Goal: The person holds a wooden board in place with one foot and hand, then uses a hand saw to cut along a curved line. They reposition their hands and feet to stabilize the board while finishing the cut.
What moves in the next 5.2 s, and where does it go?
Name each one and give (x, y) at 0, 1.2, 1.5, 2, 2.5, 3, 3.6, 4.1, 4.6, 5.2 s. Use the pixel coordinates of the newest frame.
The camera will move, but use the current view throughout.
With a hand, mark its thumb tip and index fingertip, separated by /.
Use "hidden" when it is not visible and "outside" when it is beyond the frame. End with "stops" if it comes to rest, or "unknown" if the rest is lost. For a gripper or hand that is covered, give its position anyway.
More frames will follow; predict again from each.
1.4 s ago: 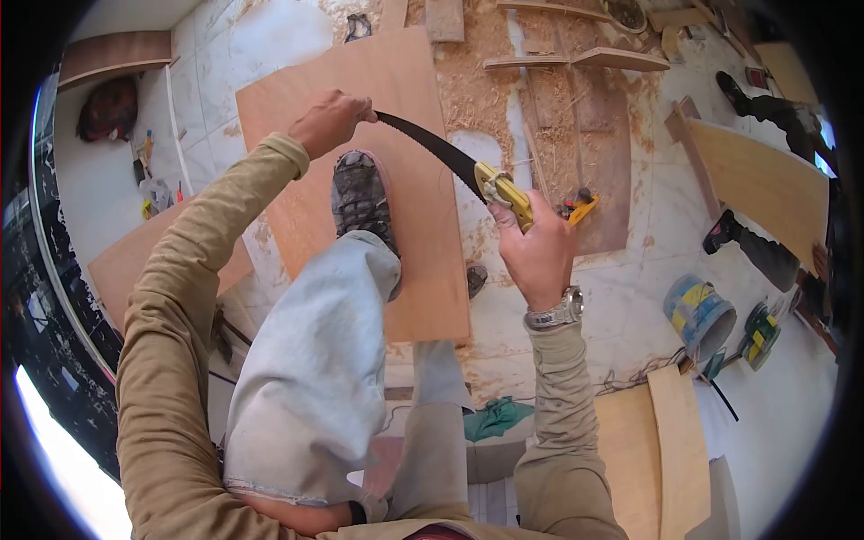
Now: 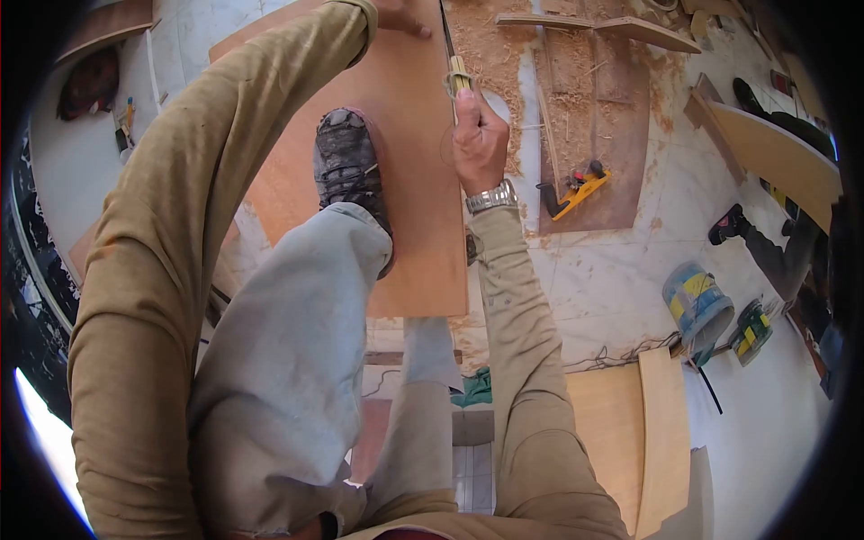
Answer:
hand saw with yellow handle: (456, 65) (472, 166) (448, 64) (456, 86) (457, 84) (467, 121) (462, 108) (456, 64) (449, 53) (466, 157)
right hand: (464, 101)/(465, 86) (479, 196)/(471, 181) (459, 90)/(445, 107) (459, 126)/(464, 108) (461, 113)/(468, 106) (474, 158)/(472, 137) (471, 143)/(463, 132) (468, 111)/(456, 123) (458, 96)/(446, 109) (471, 190)/(467, 168)

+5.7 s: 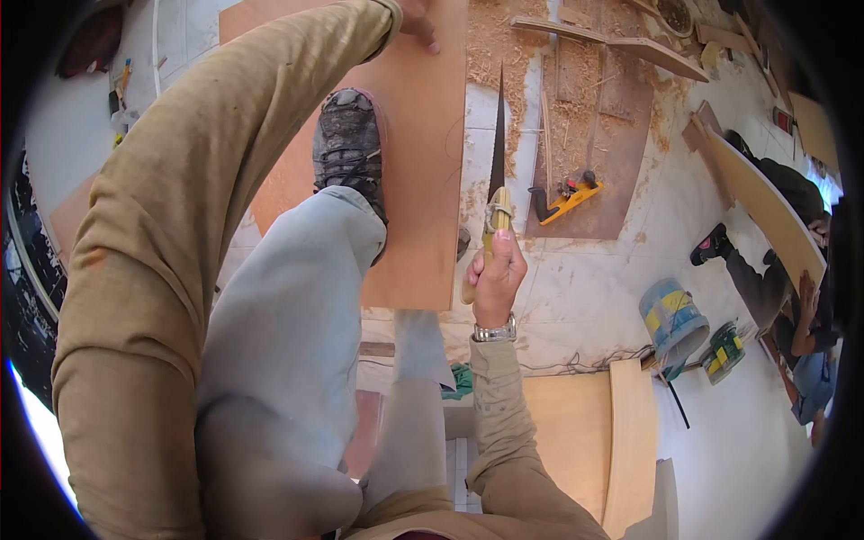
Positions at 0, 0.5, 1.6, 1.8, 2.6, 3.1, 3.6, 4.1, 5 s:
hand saw with yellow handle: (498, 186) (478, 61) (476, 83) (473, 48) (476, 70) (499, 100) (478, 74) (477, 86) (476, 112)
right hand: (503, 229)/(482, 238) (486, 89)/(467, 102) (474, 119)/(472, 107) (472, 82)/(471, 73) (477, 103)/(475, 92) (496, 145)/(490, 132) (487, 103)/(470, 112) (478, 126)/(478, 113) (478, 152)/(479, 127)

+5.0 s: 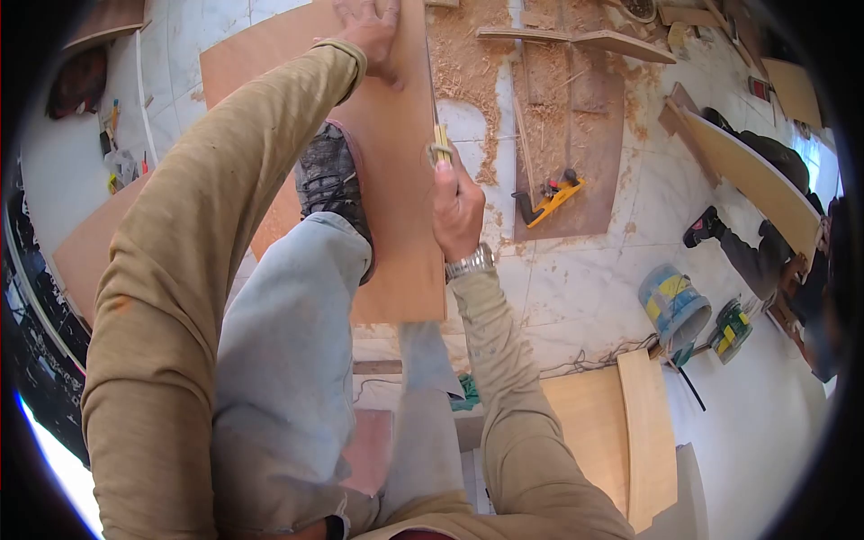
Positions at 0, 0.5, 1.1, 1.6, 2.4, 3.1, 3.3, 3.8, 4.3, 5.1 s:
hand saw with yellow handle: (439, 128) (439, 76) (437, 105) (444, 172) (444, 161) (443, 159) (435, 78) (454, 70) (444, 150) (441, 143)
right hand: (444, 166)/(444, 142) (454, 101)/(436, 123) (441, 141)/(443, 122) (448, 194)/(453, 169) (444, 182)/(445, 162) (446, 184)/(450, 158) (439, 120)/(438, 108) (468, 93)/(447, 107) (448, 184)/(450, 158) (447, 177)/(454, 152)

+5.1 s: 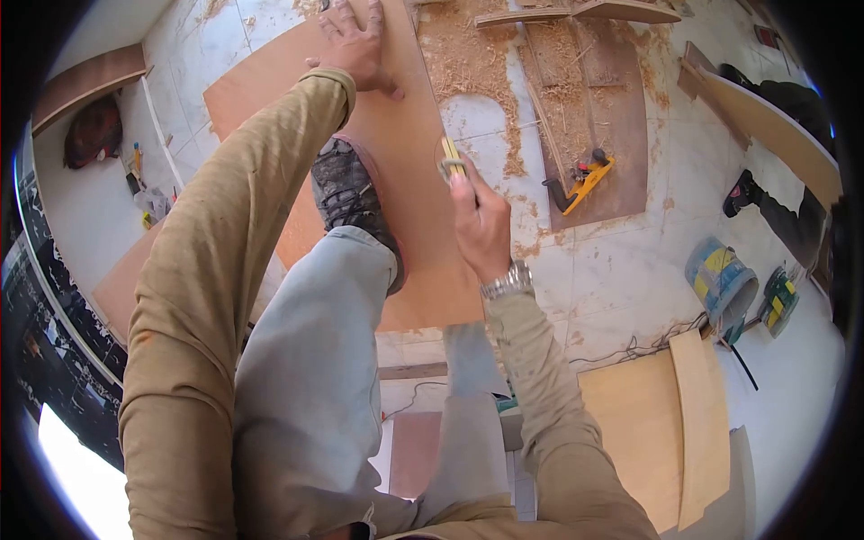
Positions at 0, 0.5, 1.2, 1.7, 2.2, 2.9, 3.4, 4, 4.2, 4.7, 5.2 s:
hand saw with yellow handle: (447, 142) (427, 80) (436, 105) (435, 106) (506, 74) (458, 129) (452, 145) (460, 169) (436, 106) (461, 178) (452, 157)
left hand: (396, 94)/(375, 1) (398, 95)/(368, 2) (403, 92)/(369, 2) (393, 87)/outside (411, 116)/(422, 46) (369, 53)/outside unknown
right hand: (458, 176)/(463, 148) (440, 114)/(435, 131) (449, 145)/(447, 132) (445, 139)/(447, 122) (524, 104)/(494, 116) (470, 167)/(467, 146) (461, 184)/(462, 167) (465, 200)/(461, 186) (444, 142)/(441, 154) (466, 205)/(461, 196) (460, 197)/(463, 173)

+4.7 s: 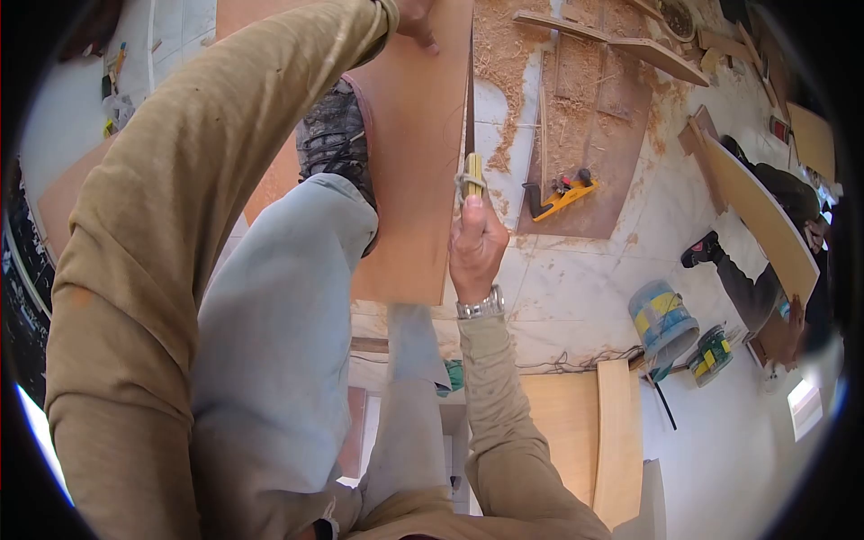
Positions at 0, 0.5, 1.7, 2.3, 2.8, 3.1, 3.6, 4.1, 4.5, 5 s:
hand saw with yellow handle: (473, 157) (476, 133) (484, 94) (479, 127) (477, 157) (478, 123) (476, 139) (474, 97) (473, 179) (475, 87)
right hand: (472, 186)/(464, 174) (474, 175)/(478, 152) (485, 135)/(481, 119) (478, 170)/(486, 142) (478, 184)/(473, 164) (481, 160)/(463, 152) (479, 167)/(466, 158) (477, 135)/(473, 119) (474, 203)/(472, 177) (475, 124)/(464, 119)

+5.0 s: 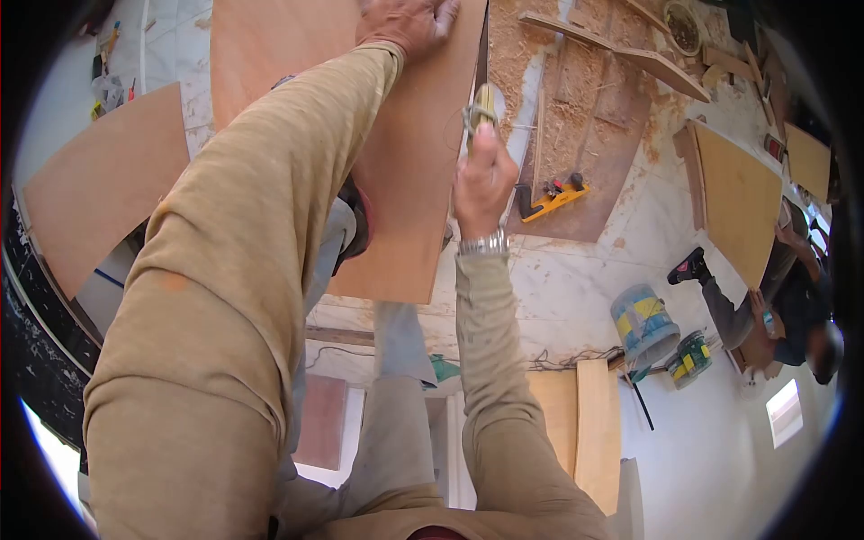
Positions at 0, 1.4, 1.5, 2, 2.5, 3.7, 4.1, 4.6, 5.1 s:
hand saw with yellow handle: (485, 90) (476, 155) (480, 128) (489, 71) (489, 58) (483, 85) (511, 91) (490, 160) (477, 171)
right hand: (483, 129)/(469, 121) (478, 181)/(474, 161) (476, 175)/(474, 153) (485, 112)/(486, 98) (483, 93)/(481, 82) (482, 117)/(484, 101) (516, 136)/(503, 112) (490, 199)/(491, 169) (479, 202)/(479, 175)

